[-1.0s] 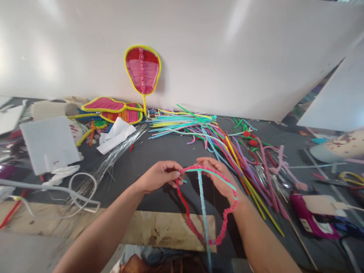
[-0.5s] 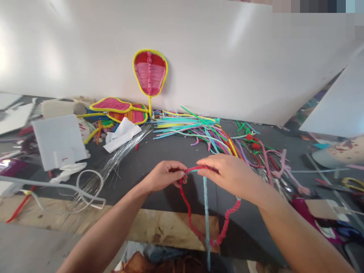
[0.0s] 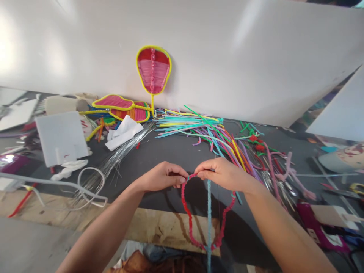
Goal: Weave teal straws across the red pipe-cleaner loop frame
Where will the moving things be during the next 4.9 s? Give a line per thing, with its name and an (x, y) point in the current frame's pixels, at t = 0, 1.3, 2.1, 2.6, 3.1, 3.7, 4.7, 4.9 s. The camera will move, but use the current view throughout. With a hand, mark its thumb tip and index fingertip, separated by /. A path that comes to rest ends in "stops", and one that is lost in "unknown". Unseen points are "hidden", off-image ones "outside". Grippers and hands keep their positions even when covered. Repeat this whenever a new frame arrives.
red pipe-cleaner loop frame with blue stem: (209, 212) (200, 204) (202, 203) (203, 205) (196, 204) (208, 166) (201, 158) (203, 159)
teal pipe cleaner: (202, 175) (199, 170) (197, 169) (187, 172) (200, 169) (212, 139) (212, 125) (215, 130)
left hand: (187, 180)/(190, 182) (183, 172)/(179, 179) (182, 173)/(176, 178) (184, 164)/(184, 171) (185, 170)/(184, 177) (209, 200)/(209, 177) (194, 179)/(192, 168) (195, 180)/(193, 169)
right hand: (200, 173)/(194, 177) (203, 164)/(197, 165) (206, 168)/(201, 168) (203, 169)/(199, 170) (211, 162)/(200, 172) (237, 148)/(230, 154) (247, 148)/(239, 145) (255, 145)/(239, 146)

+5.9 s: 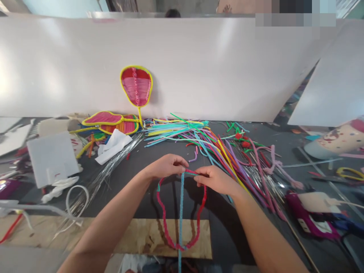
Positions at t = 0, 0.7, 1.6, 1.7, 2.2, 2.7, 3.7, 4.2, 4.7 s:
red pipe-cleaner loop frame with blue stem: (181, 210) (181, 209) (177, 210) (177, 210) (180, 209) (180, 209) (173, 207) stops
teal pipe cleaner: (185, 173) (185, 173) (182, 176) (181, 175) (181, 174) (156, 192) (187, 175) stops
left hand: (186, 170)/(189, 168) (182, 171)/(190, 167) (182, 173)/(184, 174) (181, 173)/(184, 174) (183, 171)/(188, 171) (186, 172)/(190, 171) (186, 172)/(188, 175) stops
right hand: (195, 177)/(197, 184) (195, 171)/(192, 174) (193, 178)/(190, 176) (194, 178)/(190, 177) (190, 174)/(188, 173) (192, 171)/(189, 171) (194, 173)/(190, 178) (193, 173)/(192, 181) (195, 171)/(190, 172)

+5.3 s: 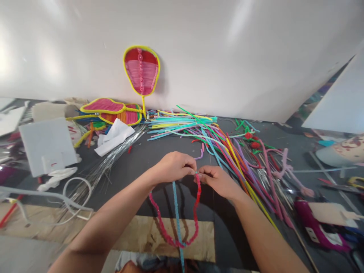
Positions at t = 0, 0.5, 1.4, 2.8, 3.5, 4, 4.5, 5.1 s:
red pipe-cleaner loop frame with blue stem: (176, 208) (176, 206) (175, 210) (189, 209) stops
teal pipe cleaner: hidden hidden (192, 179) (189, 172) (189, 172) (191, 171) (192, 170) (192, 174)
left hand: (192, 170)/(194, 174) (189, 169)/(191, 172) (188, 174)/(192, 172) (188, 174)/(189, 175) (179, 172)/(179, 177) (178, 173)/(179, 175) (176, 167)/(178, 163) (188, 183)/(188, 184)
right hand: (197, 174)/(195, 178) (195, 176)/(193, 172) (191, 179)/(191, 181) (197, 174)/(192, 172) (198, 171)/(194, 171) (214, 166)/(207, 166) (214, 168)/(209, 173) (189, 180)/(191, 184)

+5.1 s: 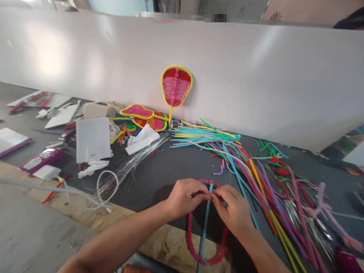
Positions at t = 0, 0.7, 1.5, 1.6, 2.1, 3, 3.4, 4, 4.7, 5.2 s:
green pipe cleaner: (213, 128) (213, 128) (213, 128) (213, 128) (213, 128) (213, 128) (213, 128) (212, 128) (212, 153) (215, 167)
left hand: (211, 196)/(211, 197) (210, 198)/(208, 199) (205, 201)/(205, 203) (206, 203)/(204, 205) (212, 200)/(207, 202) (185, 164)/(185, 158) (185, 168)/(188, 163) (183, 168)/(188, 164) (187, 168)/(191, 165) (200, 177)/(204, 168)
right hand: (212, 193)/(213, 197) (214, 195)/(210, 191) (212, 196)/(206, 187) (211, 197)/(207, 188) (213, 197)/(207, 186) (247, 181)/(240, 174) (247, 177)/(243, 169) (228, 142)/(225, 138) (235, 168)/(230, 164) (241, 186)/(236, 181)

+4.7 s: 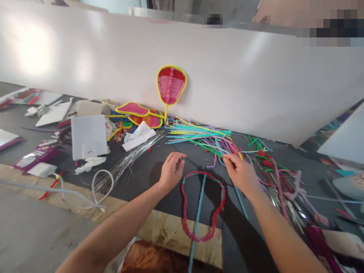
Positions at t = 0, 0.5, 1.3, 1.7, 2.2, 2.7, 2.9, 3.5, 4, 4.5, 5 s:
green pipe cleaner: (205, 147) (209, 159) (212, 156) (214, 152) (208, 164) (203, 165) (202, 164) (207, 165) (206, 169) (214, 153) (238, 143)
left hand: (182, 161)/(186, 159) (194, 168)/(197, 160) (196, 173)/(196, 174) (193, 169)/(193, 172) (189, 156)/(192, 169) (186, 155)/(191, 169) (186, 155)/(191, 169) (184, 154)/(192, 168) (194, 170)/(196, 174) (192, 172)/(194, 172) (191, 177)/(194, 172)
right hand: (225, 160)/(221, 156) (231, 175)/(226, 171) (230, 175)/(227, 172) (234, 169)/(233, 165) (229, 175)/(224, 172) (225, 177)/(220, 173) (225, 177)/(219, 173) (228, 176)/(222, 173) (209, 176)/(205, 177) (228, 168)/(225, 167) (224, 147)/(224, 151)

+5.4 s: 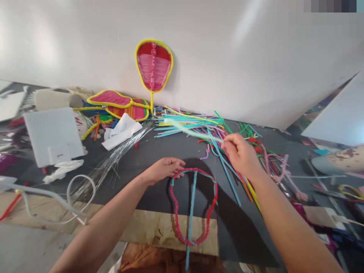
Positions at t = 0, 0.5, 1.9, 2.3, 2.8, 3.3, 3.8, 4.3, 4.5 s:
pale mint pipe cleaner: (195, 133) (181, 182) hidden hidden hidden hidden hidden hidden hidden
teal pipe cleaner: hidden hidden (191, 126) (190, 124) (222, 98) (258, 64) (208, 162) (210, 165) (223, 165)
left hand: (184, 162)/(185, 166) (186, 175)/(187, 168) (184, 169)/(185, 166) (184, 170)/(185, 166) (184, 173)/(185, 166) (183, 173)/(185, 166) (184, 176)/(186, 167) (183, 175)/(186, 166) (194, 178)/(193, 164)
right hand: (223, 145)/(220, 147) (202, 173)/(203, 176) (197, 128)/(198, 130) (197, 125)/(197, 126) (222, 100)/(227, 103) (250, 103)/(249, 105) (221, 171)/(218, 170) (209, 175)/(207, 172) (211, 169)/(210, 168)

